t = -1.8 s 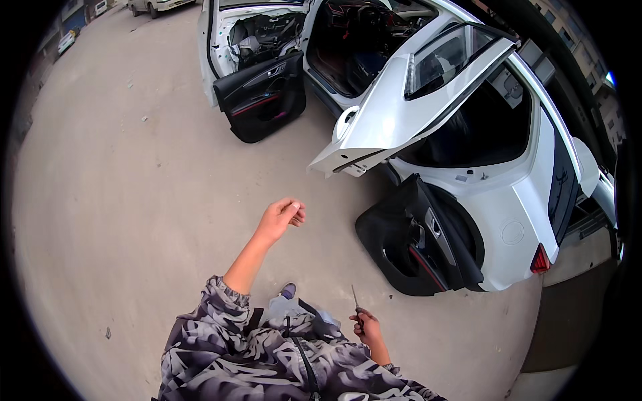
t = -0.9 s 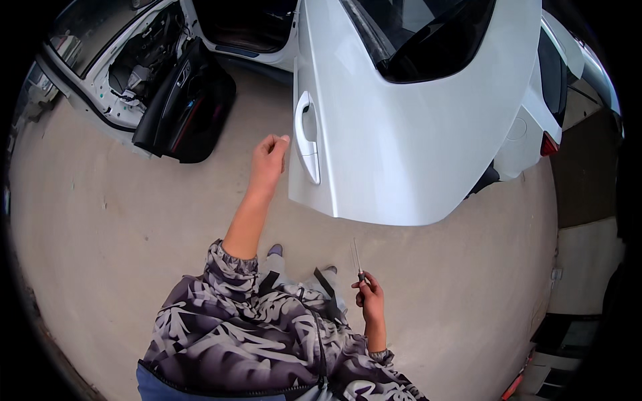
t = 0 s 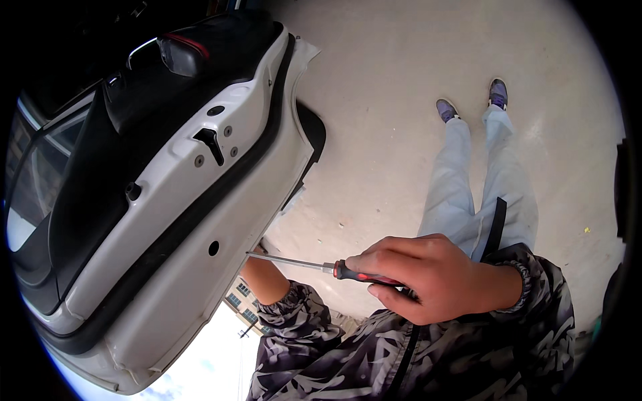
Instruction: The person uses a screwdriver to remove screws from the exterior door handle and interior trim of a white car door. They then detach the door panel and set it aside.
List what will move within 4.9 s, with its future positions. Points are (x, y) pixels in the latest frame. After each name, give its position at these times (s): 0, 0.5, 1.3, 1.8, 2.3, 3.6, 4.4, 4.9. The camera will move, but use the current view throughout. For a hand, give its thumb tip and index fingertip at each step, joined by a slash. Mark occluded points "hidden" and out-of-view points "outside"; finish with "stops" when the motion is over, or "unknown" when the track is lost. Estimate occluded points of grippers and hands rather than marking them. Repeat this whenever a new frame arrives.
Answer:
red and black screwdriver: (339, 269) (294, 262) (247, 270) (266, 243) (291, 218) (293, 193) (296, 188) (291, 188)
white rear car door: (160, 195) (155, 206) (163, 203) (132, 223) (113, 195) (107, 186) (105, 189) (105, 192)
left hand: (201, 233)/(196, 220) (217, 253)/(210, 237) (206, 236)/(197, 216) (195, 210)/(185, 190) (209, 206)/(206, 191) (207, 200)/(203, 189) stops
right hand: (381, 292)/(361, 271) (344, 279)/(321, 255) (275, 297)/(273, 282) (305, 257)/(291, 237) (310, 231)/(293, 213) (291, 190)/(299, 182) (285, 185)/(299, 179) (301, 203)/(291, 176)

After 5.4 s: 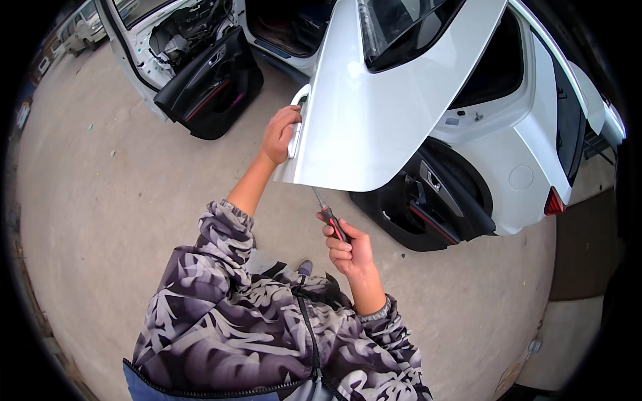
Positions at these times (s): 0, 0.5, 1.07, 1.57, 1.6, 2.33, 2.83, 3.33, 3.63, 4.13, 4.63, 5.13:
white rear car door: (379, 88) (383, 87) (382, 88) (367, 94) (368, 95) (348, 105) (345, 103) (342, 100) (342, 99) (346, 97) (364, 97) (367, 95)
right hand: (339, 221)/(324, 214) (339, 221)/(324, 217) (327, 227)/(329, 210) (336, 222)/(330, 211) (334, 223)/(333, 210) (329, 225)/(319, 217) (323, 229)/(330, 212) (329, 226)/(321, 215) (330, 225)/(331, 211) (330, 227)/(322, 213) (320, 229)/(324, 208) (332, 217)/(330, 206)

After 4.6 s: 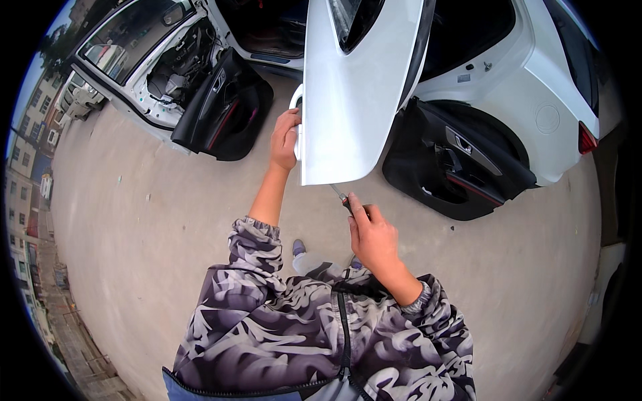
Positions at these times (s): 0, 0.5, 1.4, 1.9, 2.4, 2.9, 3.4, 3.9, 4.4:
red and black screwdriver: (345, 202) (347, 205) (353, 209) (351, 215) (350, 218) (347, 216) (358, 227) (368, 238) (347, 217)
white rear car door: (356, 80) (360, 77) (395, 74) (401, 82) (426, 81) (436, 70) (455, 63) (453, 64) (418, 95)
right hand: (346, 223)/(346, 201) (355, 209)/(352, 197) (353, 222)/(354, 203) (349, 227)/(352, 221) (347, 244)/(346, 235) (331, 240)/(345, 244) (341, 239)/(346, 252) (370, 247)/(373, 257) (339, 225)/(350, 230)

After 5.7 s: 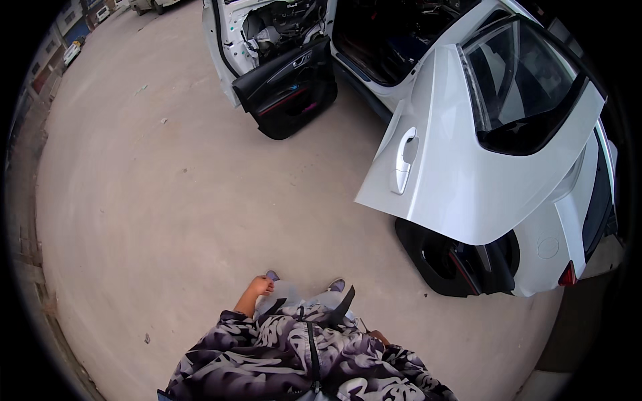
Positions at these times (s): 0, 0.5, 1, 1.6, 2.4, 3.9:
red and black screwdriver: hidden (315, 260) (288, 195) (222, 57) (213, 44) (208, 41)
left hand: (272, 281)/(273, 284) (233, 292)/(236, 294) (192, 251)/(197, 253) (161, 165)/(163, 168) (217, 15)/(223, 14) (227, 15)/(232, 19)
right hand: (362, 335)/(364, 338) (312, 267)/(315, 271) (290, 202)/(292, 206) (219, 61)/(227, 56) (207, 52)/(212, 50) (196, 48)/(200, 48)

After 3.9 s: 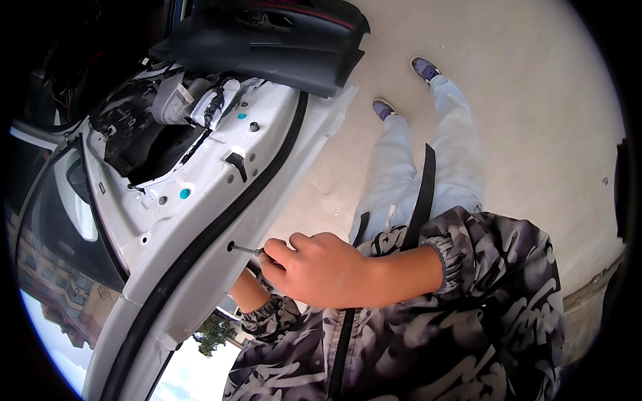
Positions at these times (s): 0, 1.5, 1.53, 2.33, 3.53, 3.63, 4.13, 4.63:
red and black screwdriver: (259, 253) (289, 198) (289, 198) (289, 201) (292, 197) (292, 193) (287, 199) (288, 204)
left hand: (191, 230)/(194, 214) (209, 175)/(212, 156) (208, 176)/(212, 156) (210, 175)/(212, 156) (206, 185)/(209, 164) (204, 186)/(208, 164) (208, 172)/(212, 153) (202, 186)/(203, 173)
right hand: (296, 273)/(290, 263) (294, 199)/(301, 196) (293, 199)/(301, 195) (295, 199)/(300, 198) (295, 199)/(300, 191) (298, 196)/(301, 189) (293, 203)/(303, 196) (293, 209)/(297, 199)

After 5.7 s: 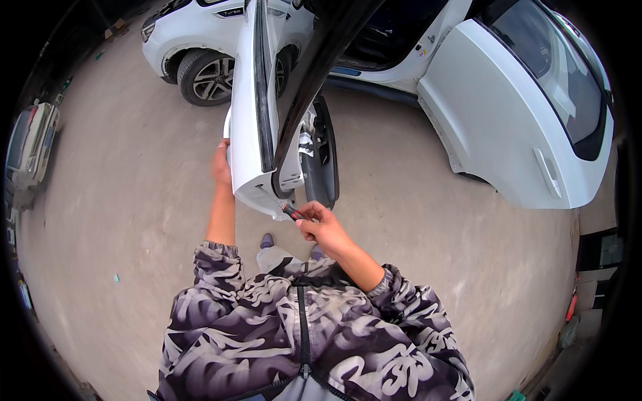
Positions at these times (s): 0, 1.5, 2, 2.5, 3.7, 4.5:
red and black screwdriver: (291, 212) (299, 215) (296, 215) (302, 209) (304, 204) (299, 204)
left hand: (221, 144)/(236, 143) (236, 167)/(235, 160) (277, 213)/(286, 218) (298, 202)/(309, 210) (300, 201)/(313, 201) (302, 204)/(307, 201)
right hand: (303, 210)/(296, 214) (308, 212)/(304, 220) (310, 208)/(301, 221) (328, 210)/(311, 225) (310, 223)/(316, 223) (305, 222)/(304, 213)

